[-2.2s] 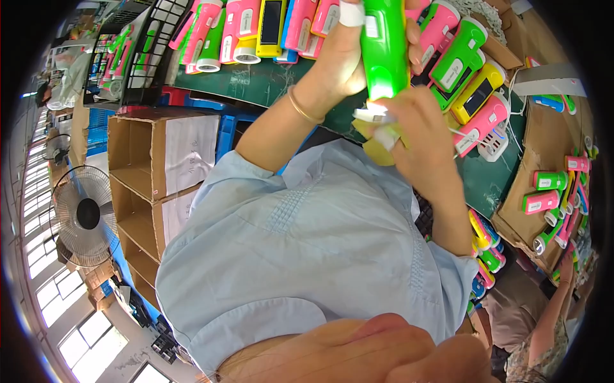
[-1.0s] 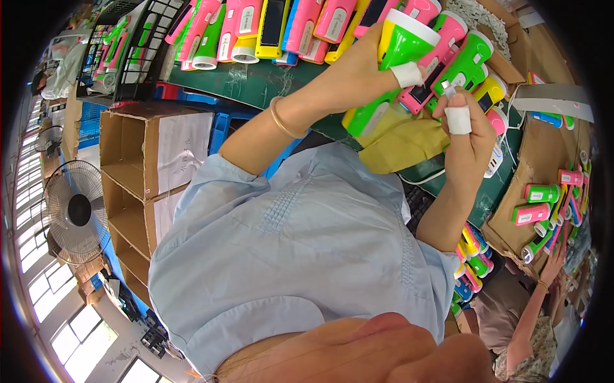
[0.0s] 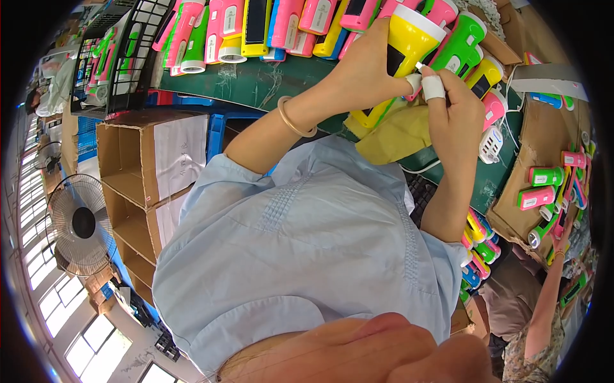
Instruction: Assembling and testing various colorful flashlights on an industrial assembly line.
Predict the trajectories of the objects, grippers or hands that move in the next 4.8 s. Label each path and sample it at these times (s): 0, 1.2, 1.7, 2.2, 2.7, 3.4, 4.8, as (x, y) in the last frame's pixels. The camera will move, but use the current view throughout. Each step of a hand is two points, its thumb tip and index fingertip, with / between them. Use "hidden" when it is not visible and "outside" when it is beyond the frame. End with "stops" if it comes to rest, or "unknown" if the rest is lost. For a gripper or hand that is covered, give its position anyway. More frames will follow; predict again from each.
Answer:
green and yellow flashlight: (397, 63) (393, 56) (505, 113) (555, 125) stops
blue and green flashlight: hidden hidden hidden outside (409, 127) (394, 85) (395, 116)
white charging cable: (422, 169) (419, 169) (419, 169) (419, 169) (419, 169) (466, 171) (427, 176)
left hand: (419, 89)/(400, 39) outside/(404, 5) outside outside (407, 85)/(427, 134) (410, 51)/(425, 68) (419, 112)/(420, 100)
right hand: (423, 76)/(430, 87) (395, 80)/(425, 64) (516, 127)/(496, 111) (536, 148)/(542, 138) (470, 119)/(476, 77) (418, 120)/(419, 105) (448, 81)/(444, 69)

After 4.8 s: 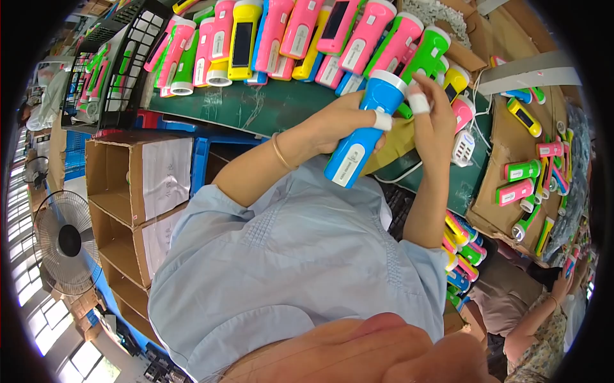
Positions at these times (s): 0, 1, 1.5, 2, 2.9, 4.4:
blue and green flashlight: (366, 129) (362, 52) (363, 80) (364, 71) (342, 82) (353, 77)
white charging cable: (398, 179) (392, 180) (390, 179) (421, 141) (385, 182) (394, 175)
left hand: (386, 122)/(387, 113) (376, 13)/(370, 1) (366, 41)/(384, 56) (333, 21)/(377, 37) (315, 43)/(368, 59) (378, 80)/(357, 46)
right hand: (412, 92)/(408, 82) (415, 119)/(414, 111) (396, 108)/(399, 99) (357, 153)/(354, 134) (391, 130)/(383, 129) (432, 123)/(430, 101)

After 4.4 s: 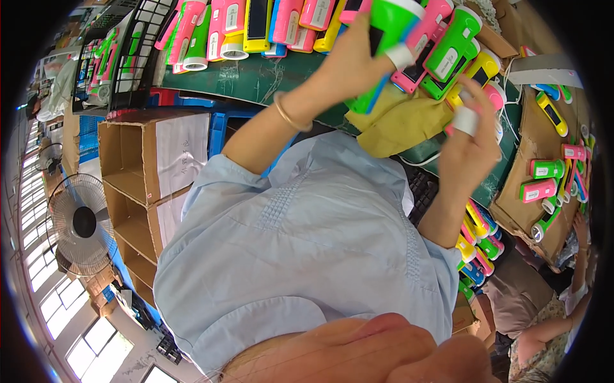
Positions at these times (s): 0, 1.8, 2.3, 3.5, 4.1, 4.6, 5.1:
blue and green flashlight: (386, 48) (556, 171) (553, 126) stops
pink and yellow flashlight: hidden hidden outside (407, 78) (407, 39) (382, 45) (396, 63)
white charging cable: (420, 163) (420, 163) (420, 163) (418, 166) (418, 169) (455, 127) (406, 171)
left hand: (414, 54)/(389, 17) outside outside (416, 53)/(427, 53) outside/(424, 1) outside/(396, 6) (387, 34)/(414, 41)
right hand: (470, 108)/(470, 84) (552, 159)/(549, 157) (525, 109)/(513, 81) (441, 116)/(436, 100) (439, 79)/(440, 70) (375, 138)/(376, 117) (394, 98)/(413, 86)

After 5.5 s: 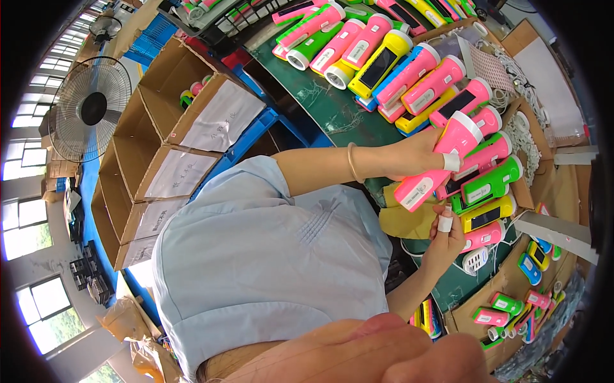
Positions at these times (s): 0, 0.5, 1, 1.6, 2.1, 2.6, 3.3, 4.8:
pink and yellow flashlight: (439, 161) (444, 161) (444, 177) (461, 180) (455, 178) (513, 298) (523, 282) (523, 282)
green and pink flashlight: hidden hidden hidden hidden hidden hidden (450, 137) (467, 158)
left hand: (462, 164)/(458, 153) (446, 181)/(459, 141) (441, 193)/(452, 155) (467, 161)/(478, 153) (465, 127)/(476, 161) (396, 9)/outside (439, 160)/(465, 103) (487, 158)/(481, 120)
right hand: (448, 213)/(438, 210) (464, 213)/(458, 206) (455, 190)/(453, 199) (439, 200)/(446, 186) (446, 185)/(442, 172) (511, 299)/(511, 298) (493, 221)/(496, 173) (467, 227)/(471, 216)

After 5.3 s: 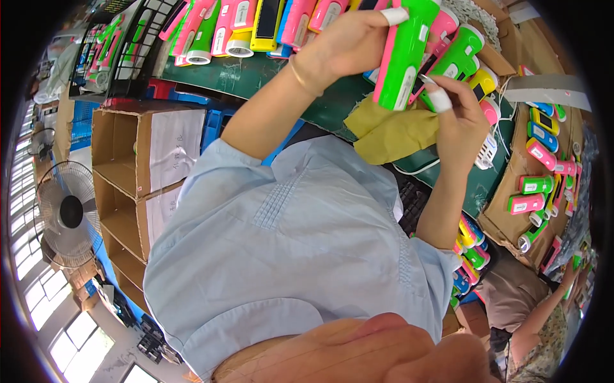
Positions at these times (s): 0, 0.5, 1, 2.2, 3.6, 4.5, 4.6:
green and pink flashlight: (405, 50) (373, 50) (384, 64) (388, 65) hidden hidden hidden
white charging cable: (416, 171) (436, 132) (439, 160) (409, 171) (418, 167) stops
left hand: (405, 7)/(425, 18) (325, 1)/(396, 17) (368, 30)/(408, 48) (401, 86)/(380, 39) outside (354, 31)/(367, 8) (362, 42)/(363, 9)
right hand: (432, 88)/(435, 78) (367, 151)/(363, 137) (379, 104)/(394, 95) (407, 78)/(412, 87) (555, 189)/(548, 165) (439, 73)/(455, 48) (416, 81)/(437, 56)

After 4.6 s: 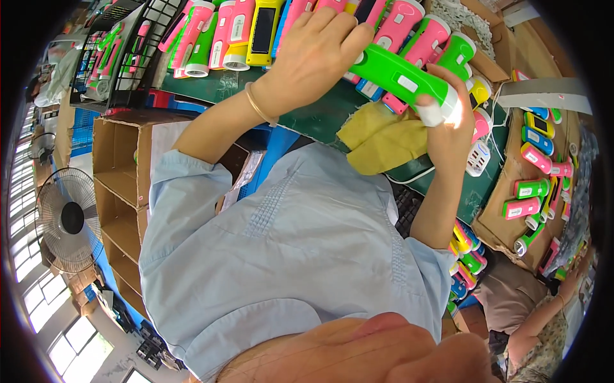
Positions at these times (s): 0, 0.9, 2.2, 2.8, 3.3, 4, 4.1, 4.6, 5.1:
green and yellow flashlight: (395, 77) (370, 97) (383, 65) (391, 166) (385, 115) (392, 94) (393, 95) (387, 103) (386, 78)
white charging cable: (409, 179) (409, 179) (394, 179) (432, 170) (398, 182) (454, 165) (455, 165) (397, 182) (397, 182)
left hand: (357, 57)/(357, 25) (386, 62)/(406, 85) (365, 13)/(409, 33) (387, 184)/(415, 150) (391, 150)/(387, 88) (404, 120)/(390, 67) (403, 119)/(387, 64) (396, 50)/(405, 51) (354, 3)/(411, 28)
right hand: (408, 97)/(430, 70) (490, 152)/(485, 124) (383, 156)/(377, 138) (369, 142)/(387, 110) (412, 143)/(406, 145) (401, 106)/(409, 120) (402, 107)/(409, 119) (391, 111)/(386, 97) (380, 103)/(385, 90)

